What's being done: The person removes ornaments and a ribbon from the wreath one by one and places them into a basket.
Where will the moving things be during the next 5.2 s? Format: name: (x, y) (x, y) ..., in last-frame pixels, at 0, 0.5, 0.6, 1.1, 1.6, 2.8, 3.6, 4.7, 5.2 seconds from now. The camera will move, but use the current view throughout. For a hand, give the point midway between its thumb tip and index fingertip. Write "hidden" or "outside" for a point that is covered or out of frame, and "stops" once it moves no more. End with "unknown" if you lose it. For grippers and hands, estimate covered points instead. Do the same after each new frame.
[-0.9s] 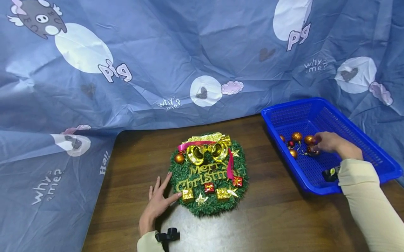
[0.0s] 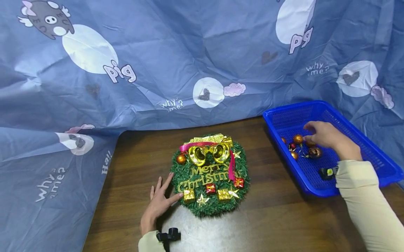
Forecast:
right hand: (296, 133) (276, 126) (271, 126) (245, 126) (216, 134) (175, 157) (175, 159) (175, 157) (179, 152)

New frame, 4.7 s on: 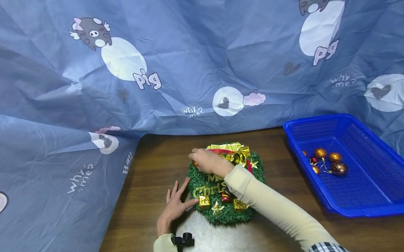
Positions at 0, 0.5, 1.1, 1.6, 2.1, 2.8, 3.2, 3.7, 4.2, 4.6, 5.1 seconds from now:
small orange ball ornament: (195, 163) (200, 157) (218, 144) (275, 133) (335, 146) (330, 156) (326, 163) (325, 168) stops
right hand: (192, 161) (197, 157) (214, 144) (268, 133) (324, 144) (319, 154) (315, 161) (314, 161) (307, 148) (289, 139) (262, 137)

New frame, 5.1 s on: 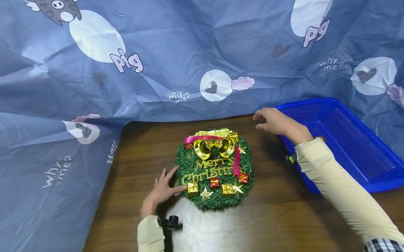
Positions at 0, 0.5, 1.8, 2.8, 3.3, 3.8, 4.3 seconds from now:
pink ribbon: (218, 138) (218, 138) (208, 136) (218, 126) (235, 120) (256, 116) (284, 104)
right hand: (250, 124) (221, 131) (209, 134) (212, 124) (228, 120) (251, 115) (278, 103)

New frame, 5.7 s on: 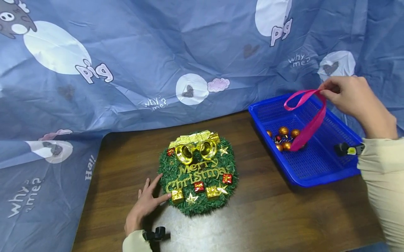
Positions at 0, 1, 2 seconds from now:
pink ribbon: (318, 93) (300, 123) (293, 132)
right hand: (311, 93) (296, 122) (290, 131)

